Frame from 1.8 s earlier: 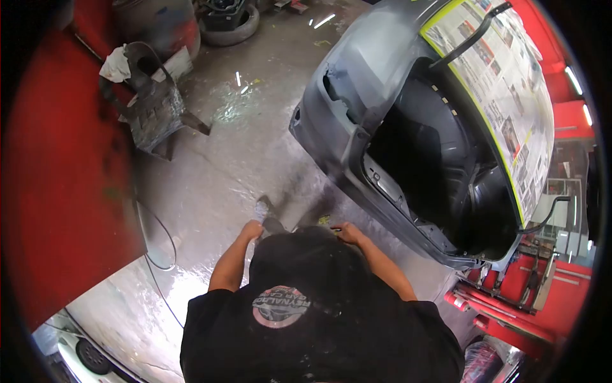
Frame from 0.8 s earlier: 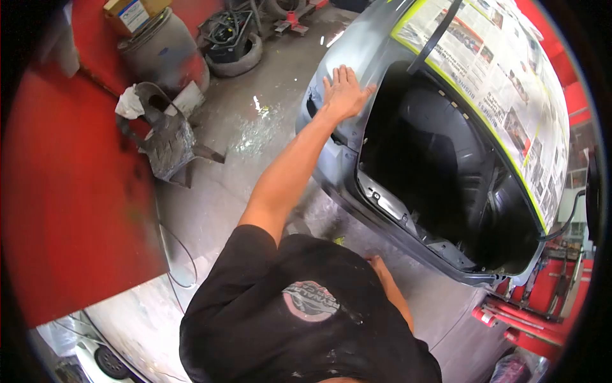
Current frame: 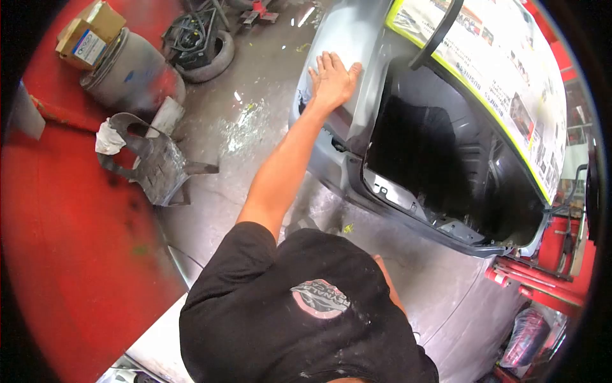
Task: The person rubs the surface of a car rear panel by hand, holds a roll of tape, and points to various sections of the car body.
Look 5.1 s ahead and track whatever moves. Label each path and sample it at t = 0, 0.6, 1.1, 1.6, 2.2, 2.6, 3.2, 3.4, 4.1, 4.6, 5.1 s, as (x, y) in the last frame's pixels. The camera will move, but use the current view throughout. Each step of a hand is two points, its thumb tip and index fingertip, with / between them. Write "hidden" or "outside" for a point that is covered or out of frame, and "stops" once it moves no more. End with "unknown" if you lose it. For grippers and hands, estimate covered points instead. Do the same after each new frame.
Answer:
roll of yellow-green masking tape: hidden hidden hidden (369, 249) hidden hidden (363, 258) (370, 264) (391, 281) (431, 266) (462, 258)
left hand: (359, 67)/(329, 54) (350, 49)/(321, 44) (356, 59)/(328, 45) (374, 100)/(345, 73) (342, 41)/(319, 42) (355, 63)/(328, 48) (351, 53)/(324, 45) (335, 44)/(317, 44) (403, 168)/(393, 145) (429, 271)/(433, 259) (465, 256)/(459, 251)
right hand: (366, 260)/(364, 255) (366, 259)/(366, 251) (364, 263)/(363, 257) (365, 252)/(365, 247) (365, 262)/(364, 256) (364, 262)/(364, 256) (362, 262)/(362, 253) (360, 270)/(360, 262) (393, 278)/(392, 269) (437, 271)/(434, 263) (483, 259)/(480, 255)

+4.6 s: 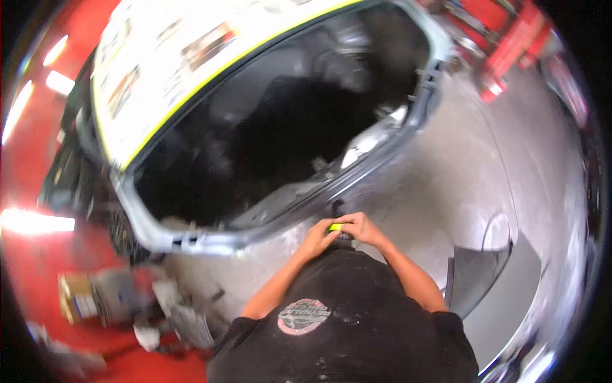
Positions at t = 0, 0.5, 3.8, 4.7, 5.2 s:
roll of yellow-green masking tape: (336, 228) (373, 172) hidden hidden (398, 166)
left hand: (340, 233)/(337, 218) (369, 169)/(362, 171) unknown
right hand: (345, 226)/(337, 222) (391, 143)/(388, 141) (427, 9)/(425, 15) (430, 14)/(429, 15) (425, 13)/(421, 16)

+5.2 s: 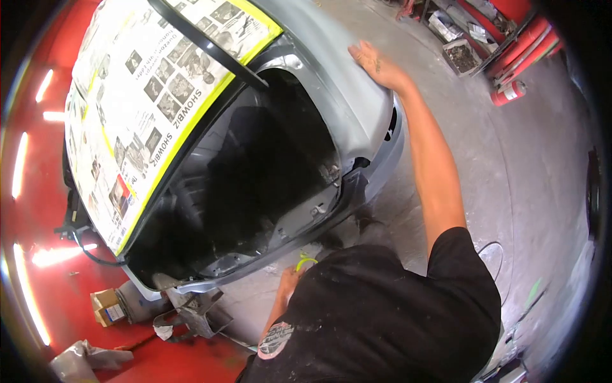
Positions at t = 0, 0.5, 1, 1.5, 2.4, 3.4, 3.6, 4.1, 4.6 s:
roll of yellow-green masking tape: (307, 265) (292, 281) (234, 315) (215, 301) (205, 297) (204, 293) (214, 292) (214, 295) (209, 293)
left hand: (304, 268)/(302, 274) (286, 284)/(288, 286) (232, 316)/(236, 312) (174, 318)/(170, 315) (130, 277)/(132, 272) (129, 281)/(131, 276) (128, 275)/(131, 270) (130, 280)/(130, 275) (133, 292)/(133, 285)
right hand: (351, 53)/(361, 45) (282, 230)/(281, 201) (232, 319)/(235, 311) (215, 301)/(219, 298) (205, 301)/(209, 298) (204, 297)/(206, 292) (215, 295)/(218, 291) (215, 299)/(218, 296) (208, 297)/(212, 292)

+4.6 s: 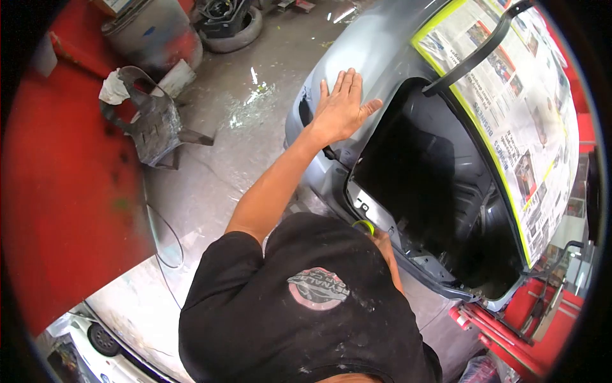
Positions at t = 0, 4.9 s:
roll of yellow-green masking tape: (363, 229) (351, 239)
left hand: (380, 103)/(355, 73) (320, 84)/(315, 68)
right hand: (367, 235)/(368, 232) (354, 246)/(359, 244)

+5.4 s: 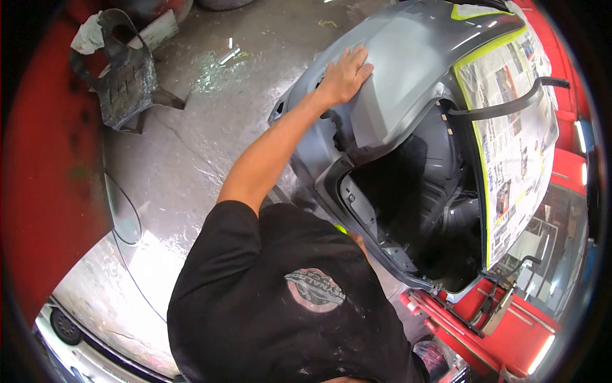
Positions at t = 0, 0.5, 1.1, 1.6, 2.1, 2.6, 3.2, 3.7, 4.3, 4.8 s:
roll of yellow-green masking tape: (341, 230) (341, 225) (343, 227) (342, 225) (344, 225) (345, 224) (344, 226) (356, 198) (343, 166) (350, 158)
left hand: (371, 67)/(364, 49) (370, 113)/(360, 81) (371, 75)/(359, 52) (367, 124)/(354, 89) (370, 92)/(357, 64) (367, 117)/(355, 85) (367, 97)/(358, 68) (358, 115)/(352, 95) (336, 158)/(352, 144) (342, 151)/(347, 123)
right hand: (345, 236)/(348, 234) (345, 234)/(347, 231) (345, 235)/(348, 231) (345, 234)/(348, 229) (347, 234)/(350, 229) (347, 235)/(350, 230) (347, 235)/(349, 230) (362, 209)/(359, 200) (433, 137)/(424, 125) (372, 84)/(363, 75)

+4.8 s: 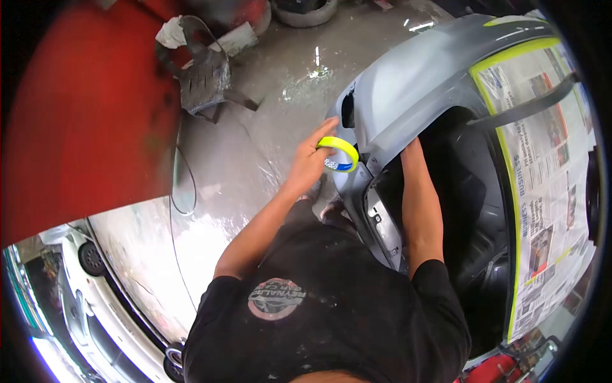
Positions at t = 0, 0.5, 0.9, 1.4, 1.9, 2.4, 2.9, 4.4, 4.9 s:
roll of yellow-green masking tape: (338, 155) (359, 164) (349, 171) (292, 199) (284, 209) (281, 208) (280, 217) (279, 211) (282, 217)
left hand: (329, 148)/(337, 122) (351, 155)/(359, 127) (341, 166)/(348, 138) (286, 195)/(286, 182) (278, 204)/(278, 195) (276, 202)/(275, 194) (275, 210)/(275, 204) (276, 206)/(276, 200) (278, 212)/(279, 207)
right hand: (389, 94)/(384, 87) (393, 110)/(386, 102) (391, 108)/(384, 102) (390, 116)/(383, 109) (388, 132)/(383, 124) (392, 126)/(384, 117) (406, 125)/(390, 117) (395, 94)/(387, 90) (395, 98)/(387, 93)

